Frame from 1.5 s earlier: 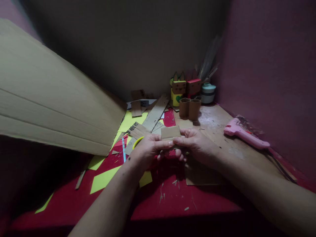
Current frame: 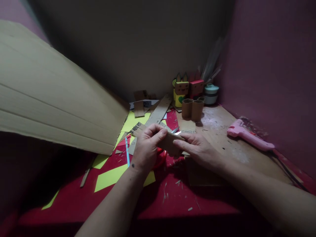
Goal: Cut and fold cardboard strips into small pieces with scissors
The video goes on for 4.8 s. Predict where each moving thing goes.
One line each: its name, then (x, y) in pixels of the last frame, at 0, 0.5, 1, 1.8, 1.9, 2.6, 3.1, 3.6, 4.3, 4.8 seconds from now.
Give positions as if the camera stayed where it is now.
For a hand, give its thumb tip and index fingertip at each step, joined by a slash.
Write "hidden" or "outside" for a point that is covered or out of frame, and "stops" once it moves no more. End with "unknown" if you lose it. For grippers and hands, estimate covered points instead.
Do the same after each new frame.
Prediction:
small brown cardboard piece: (171, 143) (174, 145) (176, 139) (180, 136) (181, 139) (187, 129) (190, 123) (188, 125) (185, 129) (185, 129)
scissors with red and yellow handles: (160, 149) (160, 149) (160, 149) hidden hidden (159, 144) (153, 138) (156, 143) (161, 152) (162, 153)
left hand: (168, 130)/(165, 135) (177, 137)/(174, 139) (173, 130)/(167, 144) (175, 132)/(167, 144) (178, 135)/(170, 146) (153, 154)/(154, 146) (147, 151)/(147, 135) unknown
right hand: (173, 142)/(174, 150) (176, 140)/(178, 151) (177, 134)/(178, 139) (180, 134)/(175, 128) (180, 134)/(176, 130) (186, 124)/(185, 123) (191, 118)/(188, 117) (189, 120)/(186, 119) (186, 124)/(183, 122) (184, 125)/(181, 125)

